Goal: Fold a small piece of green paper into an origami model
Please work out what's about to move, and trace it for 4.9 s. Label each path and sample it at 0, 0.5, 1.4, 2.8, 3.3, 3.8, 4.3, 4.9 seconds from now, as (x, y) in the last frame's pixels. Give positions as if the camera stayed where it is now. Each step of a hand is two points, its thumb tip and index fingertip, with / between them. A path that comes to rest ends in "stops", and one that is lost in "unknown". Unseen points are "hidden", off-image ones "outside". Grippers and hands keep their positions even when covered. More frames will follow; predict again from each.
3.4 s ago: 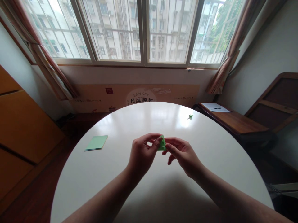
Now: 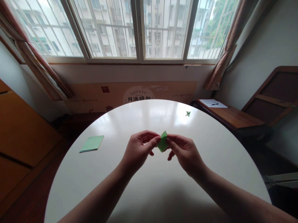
partly folded green origami paper: (162, 142) (163, 142) (164, 143) (159, 147) (162, 143) stops
right hand: (165, 141)/(160, 138) (166, 141)/(161, 136) (166, 141)/(161, 135) (160, 147)/(155, 141) (165, 143)/(159, 139) stops

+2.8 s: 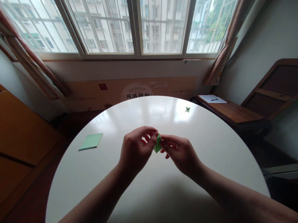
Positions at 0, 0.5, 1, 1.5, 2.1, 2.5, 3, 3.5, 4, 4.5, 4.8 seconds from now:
partly folded green origami paper: (158, 143) (161, 139) (162, 140) stops
left hand: (156, 134)/(157, 134) (163, 137)/(159, 138) (164, 139)/(160, 138) (163, 139)/(160, 139) (161, 136)/(159, 136) (160, 137)/(159, 136) (162, 135)/(160, 137) (163, 136)/(162, 141) (163, 136)/(161, 143) (165, 141)/(163, 143) (165, 140)/(162, 145)
right hand: (159, 144)/(154, 138) (164, 139)/(158, 135) (164, 138)/(158, 135) (165, 138)/(158, 134) (164, 139)/(158, 134) (163, 138)/(158, 136) (164, 138)/(158, 137) (165, 137)/(160, 138) (165, 137)/(160, 139) (164, 138)/(159, 138) (163, 140)/(159, 139)

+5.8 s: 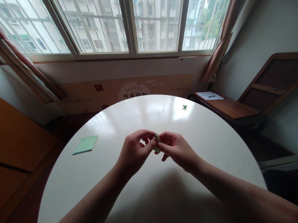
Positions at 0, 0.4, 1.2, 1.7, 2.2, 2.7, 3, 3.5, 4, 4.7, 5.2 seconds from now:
partly folded green origami paper: (157, 144) (157, 146) (156, 148) (156, 149) (157, 147) (157, 150) (157, 151) (158, 144) (158, 144) (159, 147) (159, 150)
right hand: (153, 145)/(154, 144) (152, 145)/(152, 146) (153, 147)/(153, 148) (153, 148)/(153, 149) (154, 144)/(154, 147) (153, 147)/(153, 150) (153, 149)/(154, 150) (154, 146)/(154, 143) (157, 146)/(156, 142) (157, 146)/(155, 145) (157, 150)/(155, 150)

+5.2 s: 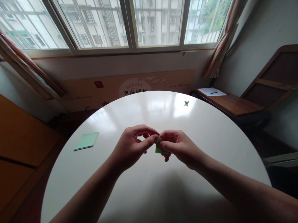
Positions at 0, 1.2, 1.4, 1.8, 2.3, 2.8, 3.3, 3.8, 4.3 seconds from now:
partly folded green origami paper: (161, 146) (159, 148) (160, 145) (161, 147) (163, 137) (167, 136) (168, 134) (168, 135) (168, 136)
left hand: (159, 137)/(160, 137) (151, 134)/(150, 141) (149, 130)/(150, 136) (155, 137)/(158, 136) (155, 136)/(156, 137) (156, 137)/(158, 137) (157, 136)/(159, 134) (160, 136)/(162, 136) (154, 134)/(156, 140)
right hand: (158, 146)/(156, 146) (158, 148)/(155, 149) (157, 145)/(157, 147) (155, 141)/(157, 147) (157, 138)/(156, 135) (157, 141)/(158, 135) (161, 137)/(161, 133) (160, 137)/(161, 135) (159, 139)/(160, 136)

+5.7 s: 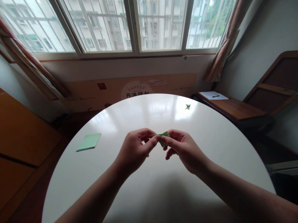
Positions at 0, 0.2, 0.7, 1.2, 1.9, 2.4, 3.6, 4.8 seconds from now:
partly folded green origami paper: (162, 139) (162, 139) (160, 144) (163, 145) (160, 140) (158, 143) (158, 144) (163, 145)
left hand: (160, 138)/(159, 142) (160, 136)/(159, 142) (159, 138)/(158, 145) (158, 134)/(157, 141) (160, 136)/(159, 142) (160, 137)/(160, 144) (163, 142)/(159, 149) (162, 143)/(161, 146)

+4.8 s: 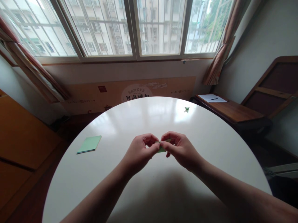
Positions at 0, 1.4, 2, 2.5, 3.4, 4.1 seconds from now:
partly folded green origami paper: (162, 147) (160, 136) (160, 143) (160, 145) (159, 143) (155, 141)
left hand: (161, 145)/(160, 148) (160, 145)/(161, 147) (162, 141)/(160, 146) (162, 144)/(162, 148) (159, 141)/(157, 147) (158, 140)/(155, 145)
right hand: (160, 144)/(161, 145) (164, 136)/(163, 130) (164, 136)/(162, 133) (164, 145)/(167, 145) (167, 148)/(169, 147) (156, 145)/(158, 147)

